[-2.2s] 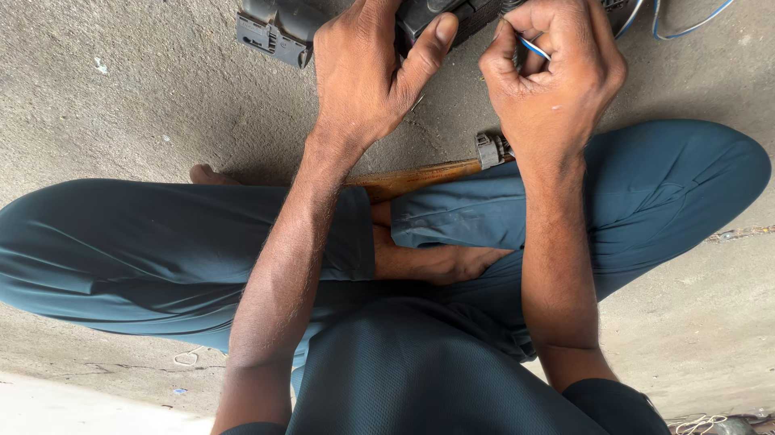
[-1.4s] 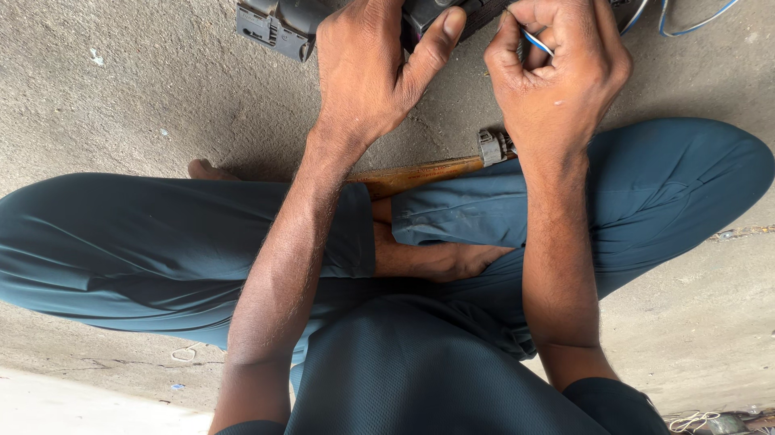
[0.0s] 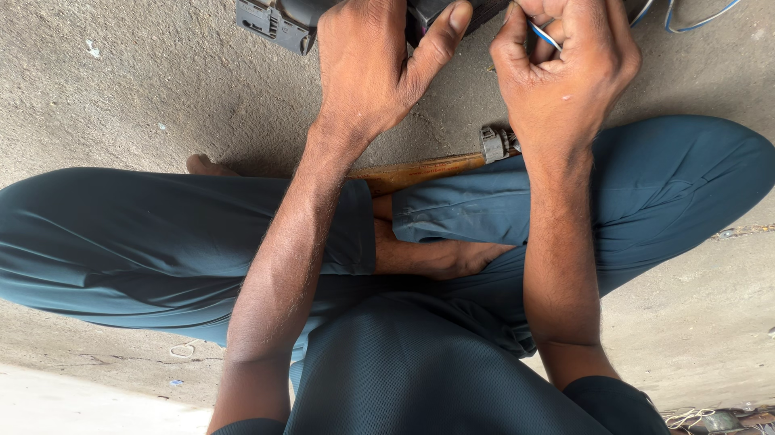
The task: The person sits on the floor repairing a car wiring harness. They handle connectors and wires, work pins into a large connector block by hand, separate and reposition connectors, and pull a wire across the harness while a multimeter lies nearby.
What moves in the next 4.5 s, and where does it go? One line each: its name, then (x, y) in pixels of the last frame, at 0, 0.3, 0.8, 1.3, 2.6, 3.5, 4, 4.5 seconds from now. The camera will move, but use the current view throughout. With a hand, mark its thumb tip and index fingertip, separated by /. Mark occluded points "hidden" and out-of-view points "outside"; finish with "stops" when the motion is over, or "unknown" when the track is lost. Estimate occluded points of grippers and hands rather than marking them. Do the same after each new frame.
large black multi-pin connector block: (443, 11) (442, 12) (467, 27) stops
blue and white twisted wire: (546, 37) (546, 37) (687, 81) (698, 142) (622, 38) outside (643, 33) (646, 52)
left hand: (458, 31)/outside (467, 29)/outside (492, 86)/(454, 42) (526, 170)/(523, 149) (442, 191)/(423, 191) (421, 64)/(425, 64) (420, 88)/(405, 83) (425, 108)/(423, 116)
right hand: (519, 9)/(532, 5) (518, 6)/(529, 3) (518, 94)/(549, 69) (528, 147)/(546, 126) (566, 106)/(557, 96) (513, 98)/(521, 95) (526, 97)/(537, 96) (499, 116)/(510, 112)

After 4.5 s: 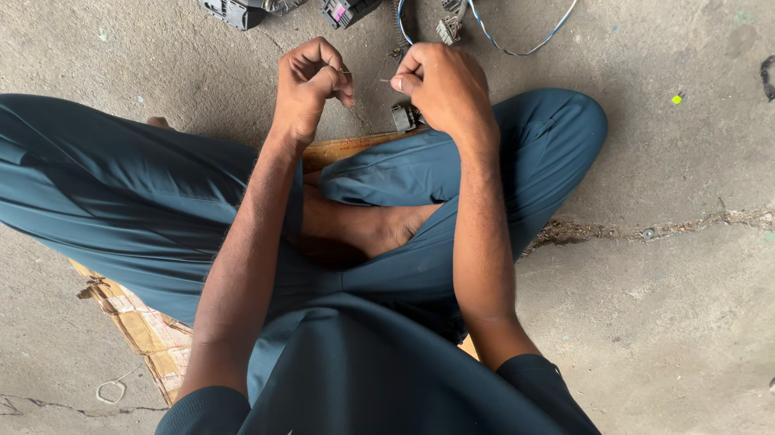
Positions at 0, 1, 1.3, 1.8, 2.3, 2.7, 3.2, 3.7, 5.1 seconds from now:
blue and white twisted wire: (480, 24) outside outside outside outside outside outside outside outside
left hand: (337, 74)/(335, 77) (346, 65)/(335, 61) (350, 55)/(344, 42) (351, 73)/(339, 67) (339, 48)/(344, 53) (333, 41)/(346, 42) (347, 59)/(348, 64) (325, 36)/(328, 43) (363, 72)/(360, 65)
right hand: (393, 80)/(404, 80) (350, 63)/(351, 52) (358, 56)/(359, 52) (351, 67)/(352, 60) (350, 50)/(344, 38) (359, 50)/(361, 40) (357, 65)/(351, 46) (358, 55)/(359, 55) (375, 65)/(382, 61)

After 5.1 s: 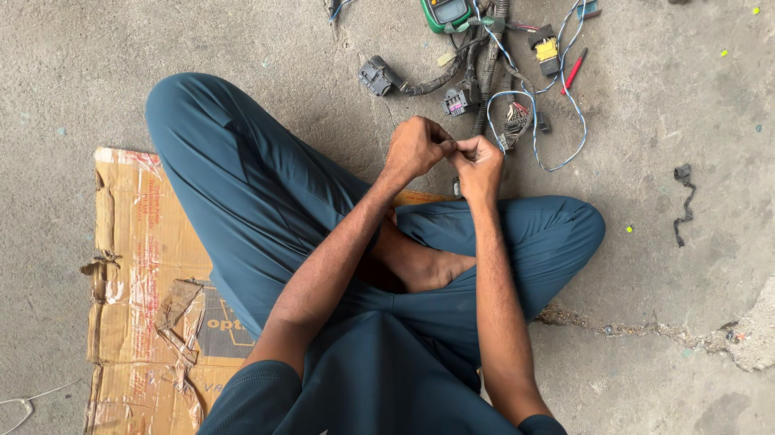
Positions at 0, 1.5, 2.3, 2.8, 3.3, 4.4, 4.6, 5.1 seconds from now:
blue and white twisted wire: (529, 97) (530, 93) (533, 94) (521, 113) (527, 116) (524, 116) stops
left hand: (451, 147)/(446, 143) (452, 123)/(446, 136) (454, 127)/(456, 134) (462, 138)/(461, 147) (461, 144)/(451, 139) (448, 135)/(445, 130) (451, 138)/(451, 128) (449, 140)/(445, 137)
right hand: (448, 148)/(454, 147) (451, 145)/(461, 136) (462, 140)/(459, 144) (462, 157)/(458, 162) (466, 142)/(472, 149) (446, 149)/(451, 147) (451, 139)/(443, 140) (460, 135)/(460, 142)

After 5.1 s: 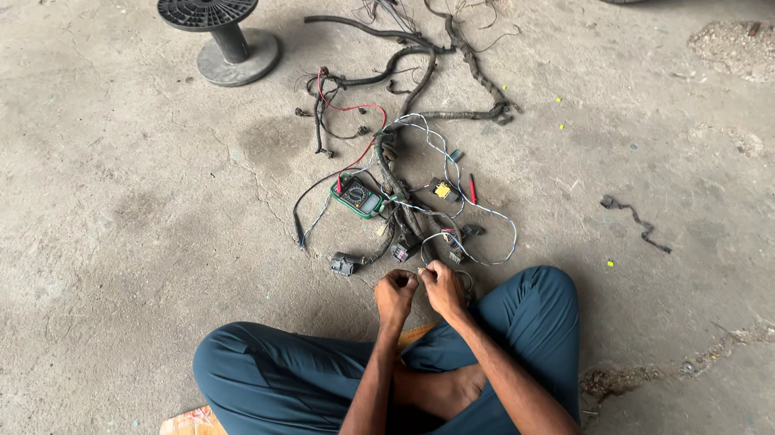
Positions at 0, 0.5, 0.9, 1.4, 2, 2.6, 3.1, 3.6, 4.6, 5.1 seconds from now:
left hand: (414, 278)/(411, 277) (413, 277)/(415, 282) (419, 279)/(415, 279) (415, 276)/(416, 274) (415, 281)/(416, 278) (404, 264)/(415, 281) (418, 277)/(418, 280) (417, 274)/(411, 274) (406, 278)/(416, 264) (392, 264)/(403, 274)
right hand: (420, 269)/(425, 274) (413, 297)/(417, 301) (425, 274)/(430, 282) (428, 271)/(427, 275) (426, 277)/(430, 284) (420, 272)/(425, 270) stops

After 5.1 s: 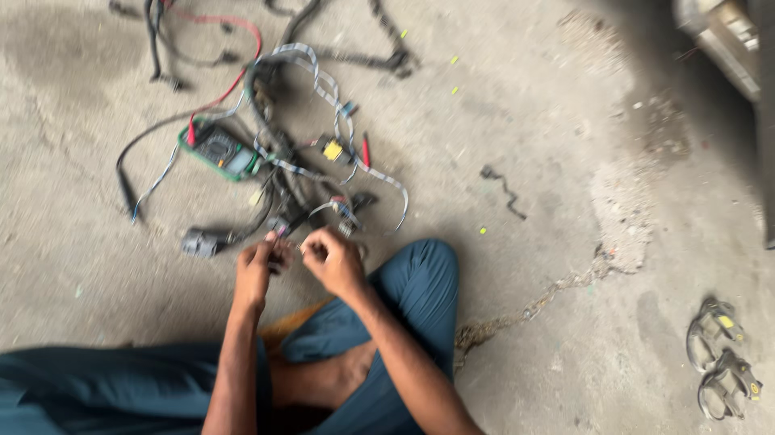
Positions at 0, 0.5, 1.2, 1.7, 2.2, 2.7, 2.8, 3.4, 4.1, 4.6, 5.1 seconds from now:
large black multi-pin connector block: (286, 221) (286, 221) (286, 221) (286, 221) (286, 221) (286, 221) (286, 221) (287, 212) (277, 201) stops
blue and white twisted wire: (345, 208) (344, 213) (345, 210) (345, 210) (350, 223) (342, 225) (344, 225) (317, 240) (301, 229) (300, 235) (293, 232)
left hand: (270, 240)/(284, 249) (274, 235)/(288, 241) (294, 241)/(300, 227) (298, 242)/(297, 231) (297, 259)/(299, 254) (294, 253)/(290, 247) (293, 254)/(286, 243) (291, 230)/(284, 199) (280, 211)/(263, 194) (280, 212)/(261, 194) (280, 216)/(255, 194)
right hand: (304, 249)/(310, 244) (297, 252)/(305, 249) (294, 250)/(302, 245) (297, 252)/(304, 247) (315, 248)/(316, 254) (299, 256)/(301, 248) (303, 252)/(305, 247) (308, 209)/(308, 206) (298, 201)/(300, 195) (305, 201)/(306, 199) (297, 195)/(297, 194)

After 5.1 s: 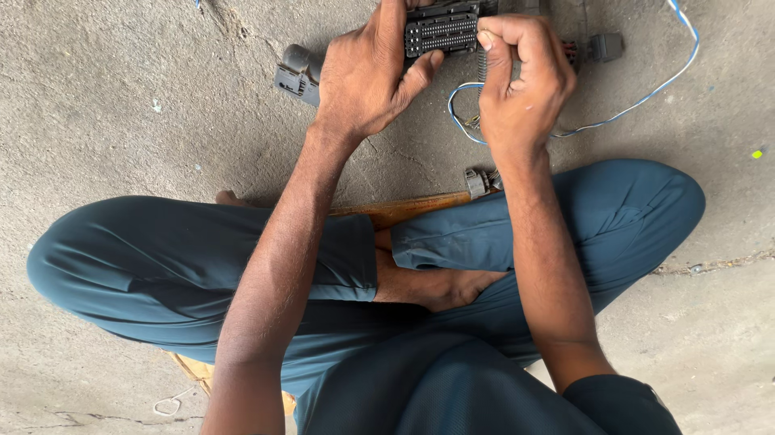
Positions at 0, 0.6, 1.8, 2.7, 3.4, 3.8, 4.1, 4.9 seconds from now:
large black multi-pin connector block: (442, 33) (447, 29) (451, 27) (451, 24) (450, 24) (453, 24) stops
left hand: (437, 57)/outside (445, 52)/outside (448, 49)/outside (448, 49)/outside (446, 47)/outside (450, 48)/outside (452, 47)/outside (450, 51)/(417, 11)

